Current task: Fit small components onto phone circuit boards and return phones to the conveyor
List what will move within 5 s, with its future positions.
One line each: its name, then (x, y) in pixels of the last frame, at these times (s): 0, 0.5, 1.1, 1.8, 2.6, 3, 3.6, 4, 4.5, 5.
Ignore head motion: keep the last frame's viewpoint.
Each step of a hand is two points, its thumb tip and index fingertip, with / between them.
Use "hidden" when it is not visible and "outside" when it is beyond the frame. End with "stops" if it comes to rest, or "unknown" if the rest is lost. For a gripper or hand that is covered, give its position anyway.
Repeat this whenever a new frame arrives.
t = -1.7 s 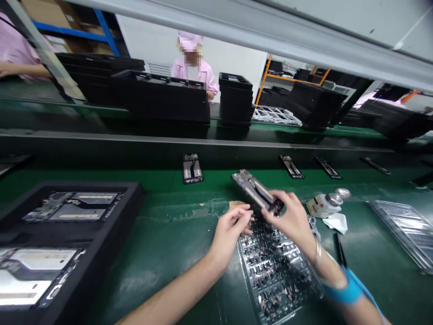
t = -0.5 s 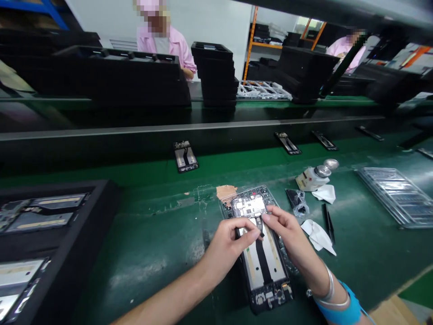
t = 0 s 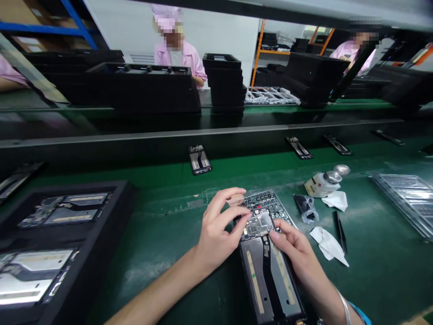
open phone assembly: hidden hidden (270, 262) (265, 261) hidden hidden (262, 199) (264, 156) stops
small black component: hidden hidden hidden hidden hidden hidden hidden hidden (277, 212) (263, 236)
left hand: (246, 214)/(253, 215) (248, 222)/(262, 219) (270, 247)/(267, 238) (265, 236)/(266, 240) (267, 250)/(275, 213) (251, 234)/(287, 250) (247, 203)/(231, 181) (251, 209)/(254, 197) (257, 218)/(259, 212) (264, 230)/(259, 248)
right hand: (270, 232)/(268, 227) (276, 233)/(272, 227) (270, 230)/(274, 235) (270, 233)/(276, 237) (292, 219)/(286, 206) (289, 231)/(289, 238) (270, 227)/(266, 210) (279, 160)/(276, 161) (278, 213)/(278, 216) (269, 242)/(263, 238)

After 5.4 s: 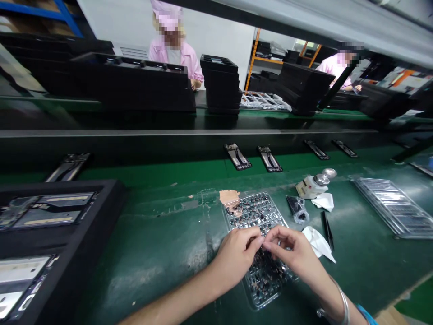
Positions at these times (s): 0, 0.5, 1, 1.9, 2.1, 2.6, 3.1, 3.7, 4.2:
open phone assembly: (237, 156) (237, 156) (237, 156) (237, 156) (237, 156) (237, 156) (237, 156) (237, 156) (265, 153)
clear tray of small components: (262, 248) (262, 248) (264, 249) (258, 259) stops
small black component: (262, 240) (245, 217) (239, 212) (243, 210) (247, 218) (263, 241) (266, 243) (269, 248) (269, 246)
left hand: (262, 238)/(257, 252) (245, 216)/(247, 227) (239, 210)/(239, 221) (242, 211)/(245, 219) (248, 217)/(245, 230) (266, 238)/(264, 249) (271, 241)/(268, 253) (270, 245)/(268, 256) (272, 241)/(269, 254)
right hand: (262, 242)/(265, 245) (272, 235)/(273, 241) (290, 236)/(295, 237) (293, 230)/(292, 225) (294, 233)/(292, 229) (293, 235)/(291, 231) (292, 235)/(291, 234) (272, 251)/(270, 250) (271, 166)/(276, 159)

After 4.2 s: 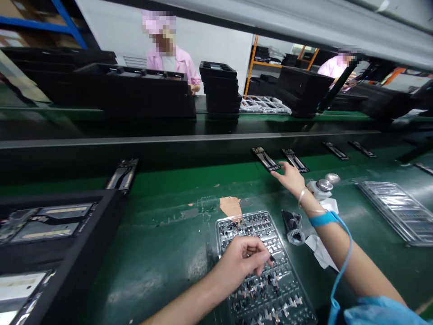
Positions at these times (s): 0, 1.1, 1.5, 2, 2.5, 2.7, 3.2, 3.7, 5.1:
open phone assembly: (265, 159) (281, 271) (292, 284) (291, 281) (297, 284) (292, 286) (282, 290) (282, 283) (281, 278)
small black component: (271, 258) (267, 250) (262, 238) hidden hidden hidden hidden hidden hidden
left hand: (275, 253)/(271, 267) (271, 246)/(268, 258) (256, 236)/(262, 241) (257, 270)/(285, 257) (262, 255)/(274, 241) (273, 258)/(267, 252) (271, 256)/(268, 255) (278, 265)/(268, 239) (257, 274)/(302, 311)
right hand: (272, 171)/(278, 164) (285, 228)/(275, 218) (280, 244)/(269, 239) (275, 250)/(267, 252) (279, 245)/(270, 245) (278, 247)/(274, 248) (274, 249)/(280, 262) (279, 244)/(282, 255) (291, 243)/(297, 259)

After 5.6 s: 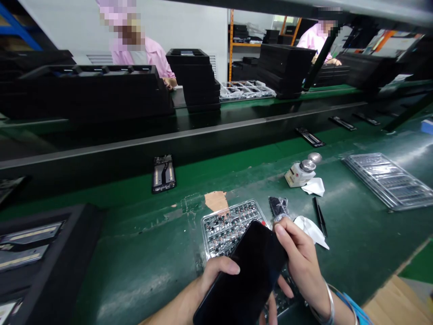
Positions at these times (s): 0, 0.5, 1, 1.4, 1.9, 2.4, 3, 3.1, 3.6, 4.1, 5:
open phone assembly: (242, 278) (250, 221) (216, 151) stops
small black component: hidden hidden (261, 247) (253, 234) (251, 234) (250, 237) (250, 238) (251, 238) (249, 236) (256, 242) (255, 245)
left hand: (236, 266)/(281, 296) (236, 218)/(240, 216) (213, 173)/(211, 160) (258, 247)/(250, 248) (248, 233)/(243, 252) (249, 236)/(242, 251) (250, 235)/(247, 247) (251, 236)/(249, 248) (250, 235)/(250, 245) (254, 242)/(254, 253) (253, 243)/(253, 252)
right hand: (277, 228)/(280, 247) (291, 210)/(286, 204) (268, 246)/(262, 247) (255, 231)/(258, 236) (256, 234)/(255, 235) (252, 239)/(254, 243) (276, 243)/(277, 247) (286, 234)/(285, 232) (285, 220)/(286, 224) (263, 243)/(266, 242) (260, 248)/(260, 248)

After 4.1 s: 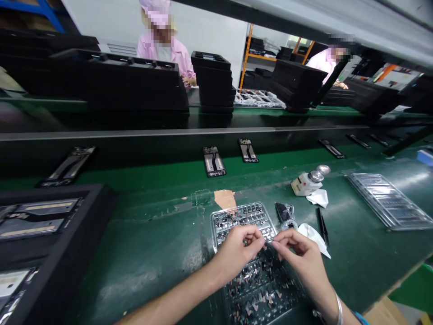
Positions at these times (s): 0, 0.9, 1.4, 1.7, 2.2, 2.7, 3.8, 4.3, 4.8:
open phone assembly: (214, 161) (214, 161) (214, 161) (214, 161) (231, 158) (232, 150) (273, 260) (295, 241) (283, 226)
small black component: (266, 242) (265, 244) (265, 244) (263, 241) (260, 230) (257, 224) (273, 249) stops
left hand: (266, 241)/(264, 251) (264, 242)/(264, 250) (264, 242)/(263, 251) (264, 239)/(262, 248) (264, 226)/(258, 239) (261, 221)/(256, 233) (272, 246)/(272, 258) (287, 285)/(289, 297) (270, 241)/(271, 257)
right hand: (273, 243)/(275, 244) (270, 248)/(269, 247) (273, 254)/(267, 252) (274, 255)/(265, 249) (238, 172)/(243, 165) (239, 156)/(244, 154) (276, 230)/(270, 219) (286, 258)/(276, 240) (280, 242)/(267, 225)

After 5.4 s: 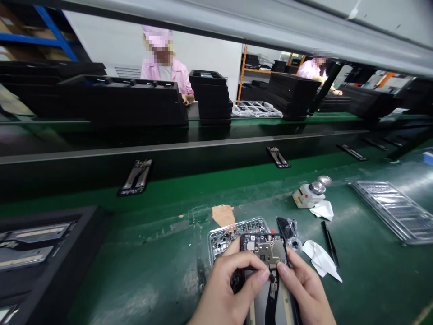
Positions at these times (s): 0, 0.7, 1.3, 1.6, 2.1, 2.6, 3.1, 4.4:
open phone assembly: (268, 284) (268, 299) (271, 300) (270, 304) (266, 317) (264, 315) (261, 314) (256, 320)
small black component: (271, 276) (256, 248) hidden hidden hidden hidden hidden hidden
left hand: (267, 268)/(270, 284) (243, 251)/(259, 253) (249, 249)/(258, 241) (264, 263)/(259, 247) (268, 277)/(266, 262) (263, 262)/(263, 258) (259, 258)/(264, 260) (262, 261)/(258, 264)
right hand: (277, 263)/(265, 242) (271, 272)/(256, 245) (273, 268)/(262, 250) (272, 258)/(269, 260) (266, 254)/(271, 261) (265, 254)/(268, 258) (264, 254)/(269, 259) (265, 259)/(272, 267)

